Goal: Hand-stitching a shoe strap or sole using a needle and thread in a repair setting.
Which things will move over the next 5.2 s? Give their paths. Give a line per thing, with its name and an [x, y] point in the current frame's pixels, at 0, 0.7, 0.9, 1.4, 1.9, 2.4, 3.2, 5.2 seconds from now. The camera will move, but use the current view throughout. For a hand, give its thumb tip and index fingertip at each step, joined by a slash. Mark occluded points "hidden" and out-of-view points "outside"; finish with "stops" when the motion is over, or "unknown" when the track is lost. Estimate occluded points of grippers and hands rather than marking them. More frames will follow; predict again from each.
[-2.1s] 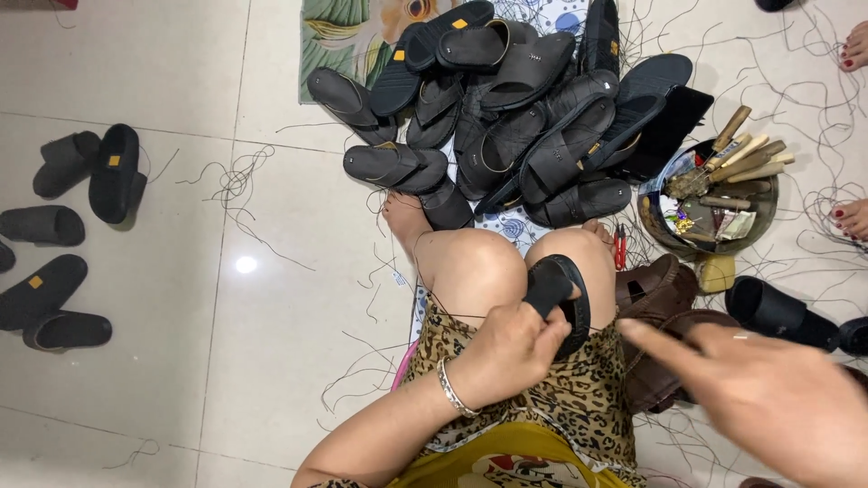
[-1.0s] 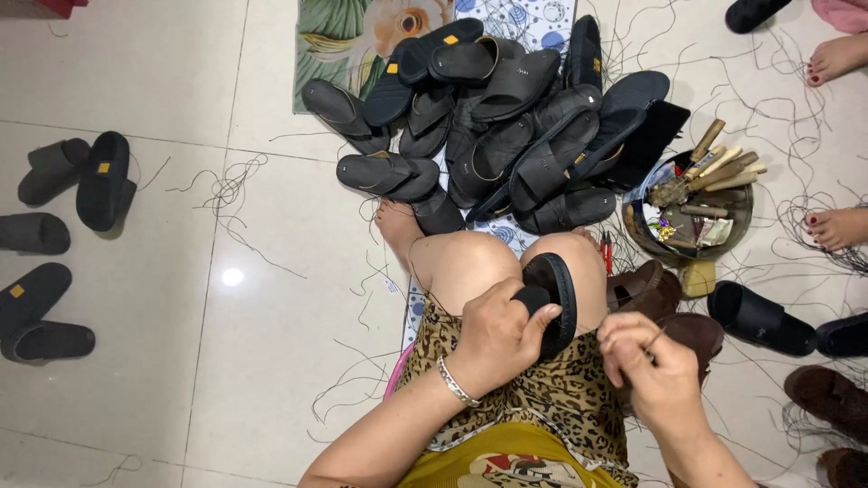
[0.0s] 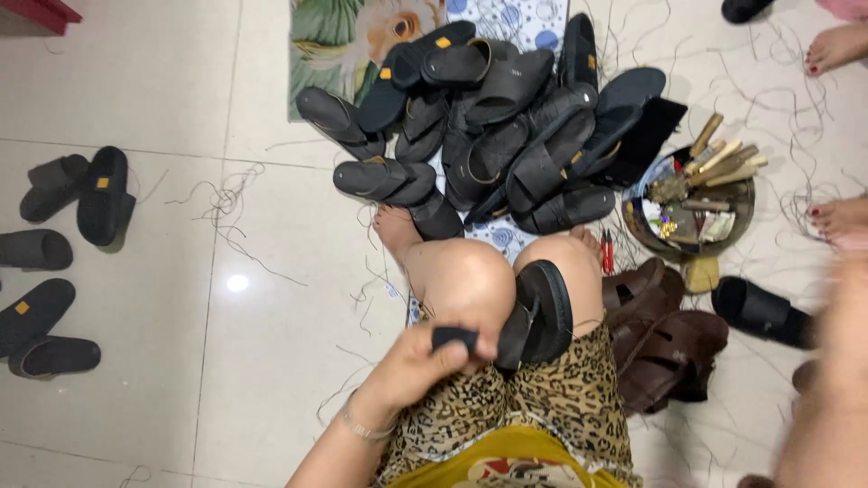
stitching awl: [846, 271] [624, 334] [660, 307] [615, 325] [580, 311] [578, 319] [577, 321] hidden
dark stitching thread: [522, 332] [515, 318] [518, 310] [494, 319] [437, 310] [536, 321] [440, 317] [531, 332]
left hand: [468, 352]/[488, 348] [471, 289]/[473, 277] [460, 314]/[480, 323] [463, 276]/[445, 241] [568, 342]/[546, 260] [544, 341]/[555, 331] [549, 343]/[542, 337] [479, 357]/[492, 358]
right hand: [853, 260]/[829, 257] [619, 309]/[612, 354] [637, 337]/[623, 274] [633, 350]/[585, 315] [604, 330]/[592, 313] [590, 332]/[578, 298] [601, 337]/[578, 305] [858, 264]/[835, 286]

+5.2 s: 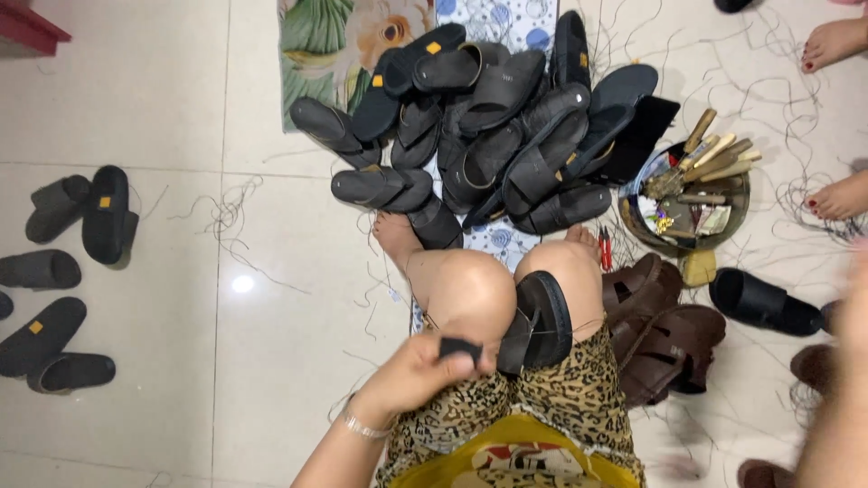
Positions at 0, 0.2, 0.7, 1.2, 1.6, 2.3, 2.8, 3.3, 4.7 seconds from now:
stitching awl: hidden [611, 344] [613, 326] [618, 327] [613, 329] [559, 327] [571, 330] [684, 351] hidden
dark stitching thread: [529, 332] [472, 290] [495, 311] [448, 323] [427, 310] [427, 310] [541, 317] [429, 311] [525, 337]
left hand: [475, 364]/[488, 363] [379, 276]/[411, 273] [450, 274]/[457, 260] [262, 295]/[243, 304] [551, 354]/[528, 277] [562, 346]/[536, 292] [550, 359]/[557, 346] [534, 320]/[539, 293] [491, 362]/[505, 362]
right hand: [865, 249]/[842, 271] [585, 348]/[584, 344] [621, 299]/[615, 339] [633, 349]/[593, 313] [630, 356]/[581, 325] [573, 336]/[578, 317] [588, 339]/[580, 314] [716, 363]/[669, 312] [827, 252]/[816, 245]

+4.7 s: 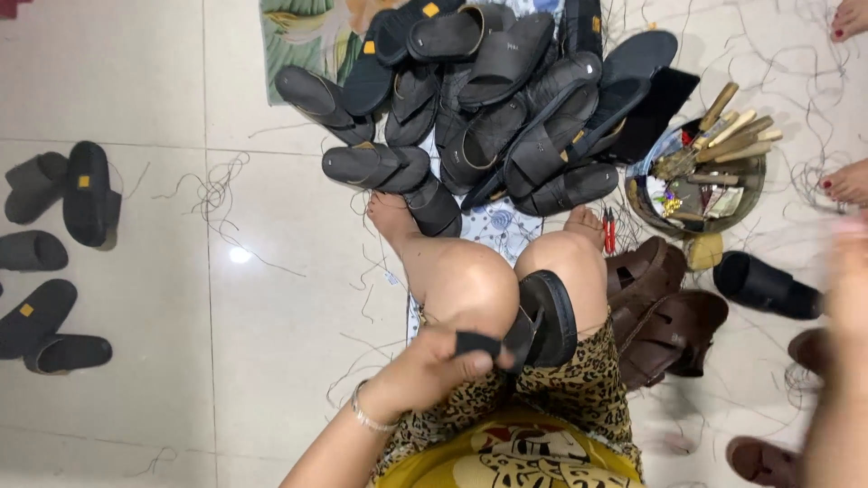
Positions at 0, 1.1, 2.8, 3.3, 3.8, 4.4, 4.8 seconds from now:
black thong sandal: [542, 319] [542, 319] [562, 306] [543, 323] stops
stitching awl: hidden [625, 327] hidden hidden hidden hidden [651, 324]
dark stitching thread: [526, 332] [461, 311] [428, 318] [402, 336] [442, 321] [491, 302] [456, 306]
left hand: [491, 362]/[506, 362] [315, 270]/[302, 281] [569, 329]/[571, 318] [575, 367]/[565, 377] [525, 353]/[531, 341] [463, 260]/[468, 271] [342, 268]/[334, 273]
right hand: [851, 239]/[837, 229] [635, 356]/[595, 319] unknown

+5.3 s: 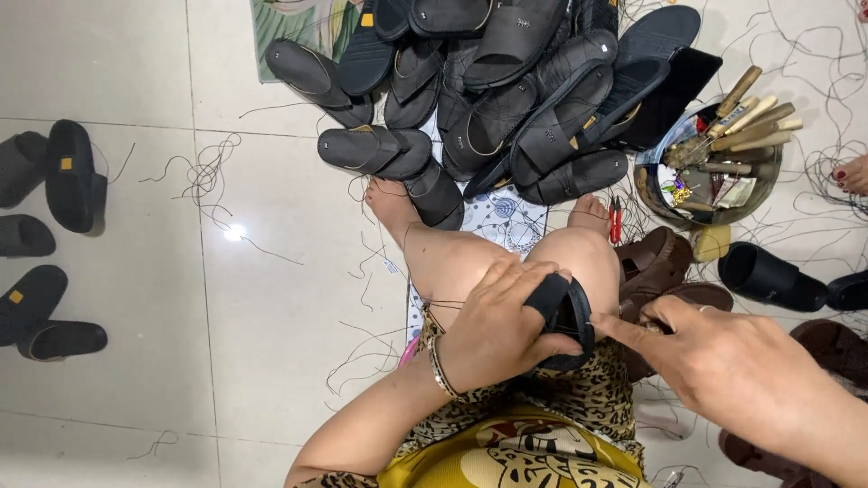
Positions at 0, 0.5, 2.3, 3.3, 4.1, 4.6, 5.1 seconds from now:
black thong sandal: [564, 323] [563, 326] [555, 321] [555, 321] [602, 311] [545, 318] [568, 322]
stitching awl: [643, 325] [591, 325] hidden hidden [712, 350] [714, 345] [654, 353]
dark stitching thread: [441, 305] [438, 310] [555, 323] [471, 288] [432, 326] [454, 316] [433, 319]
left hand: [576, 353]/[542, 323] [545, 349]/[549, 310] [501, 354]/[516, 344] [382, 275]/[401, 265] [315, 357]/[338, 354] [358, 301]/[325, 283] [580, 373]/[553, 325]
right hand: [666, 360]/[610, 316] [600, 335]/[602, 313] [742, 251]/[744, 204] [590, 307]/[601, 240] [669, 326]/[733, 257] [680, 355]/[708, 274] [663, 381]/[609, 336]

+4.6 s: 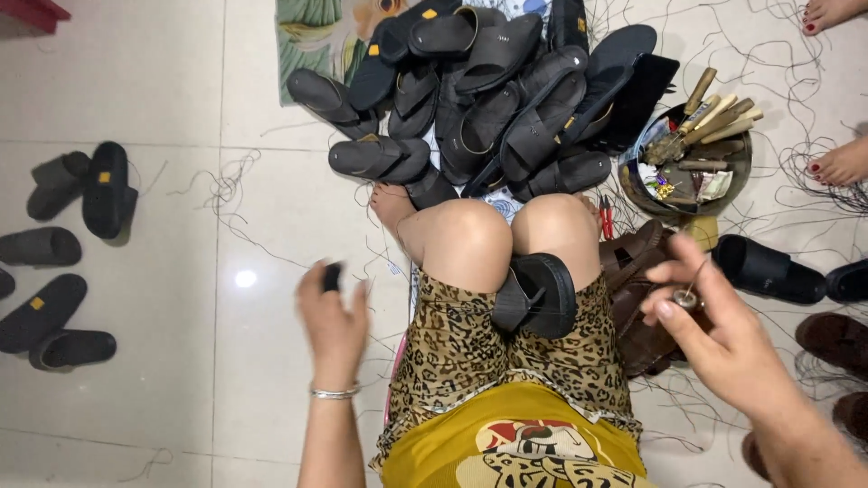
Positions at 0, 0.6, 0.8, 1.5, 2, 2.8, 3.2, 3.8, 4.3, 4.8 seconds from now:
black thong sandal: [536, 294] [556, 295] [562, 294] [556, 292] [564, 295] [549, 296] [549, 296] [557, 301] [542, 296] [556, 296]
stitching awl: [685, 301] [633, 311] [611, 306] [588, 306] [690, 317] [650, 327] [631, 331] [660, 320] [635, 314] [624, 310]
dark stitching thread: [454, 287] [435, 288] [438, 287] [445, 286] [450, 284] [460, 280] [483, 287] [592, 309] [449, 299] [449, 279]
left hand: [367, 290]/[337, 272] [567, 325]/[543, 291] [577, 320]/[556, 287] [547, 308]/[555, 298] [552, 299]/[553, 284] [387, 260]/[385, 247] [574, 386]/[588, 359] [548, 303]/[551, 284] [336, 257]/[328, 260] [573, 320]/[544, 300]
right hand: [657, 314]/[671, 239] [645, 339]/[592, 297] [645, 336]/[600, 294] [606, 315]/[601, 286] [669, 335]/[652, 313] [792, 255]/[793, 231] [604, 333]/[593, 293] [624, 310]/[614, 337] [640, 337]/[599, 303] [645, 340]/[596, 297]

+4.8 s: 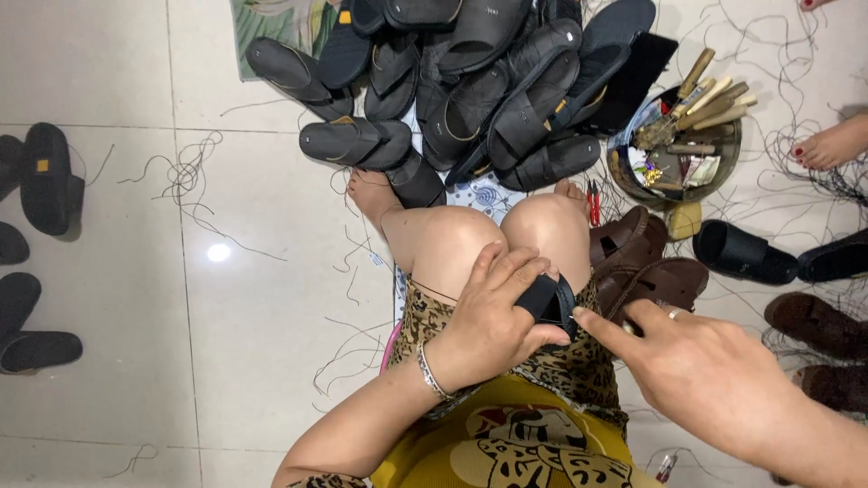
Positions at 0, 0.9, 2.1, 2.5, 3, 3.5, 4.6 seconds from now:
black thong sandal: [549, 306] [550, 310] [533, 314] [533, 314] [533, 314] [533, 314] [545, 318]
stitching awl: [621, 324] [586, 328] hidden [624, 358] [662, 305] [618, 323] [584, 333]
dark stitching thread: [434, 291] [438, 299] [529, 325] [465, 304] [477, 306] [521, 320] [444, 312]
left hand: [568, 341]/[536, 313] [550, 340]/[552, 322] [500, 356]/[487, 354] [376, 238]/[402, 258] [448, 285]/[449, 270] [529, 319]/[492, 266] [541, 336]/[537, 345]
right hand: [642, 356]/[592, 310] [624, 349]/[596, 311] [746, 250]/[769, 208] [612, 334]/[600, 361] [642, 340]/[613, 276] [644, 350]/[584, 317] [644, 362]/[595, 313]

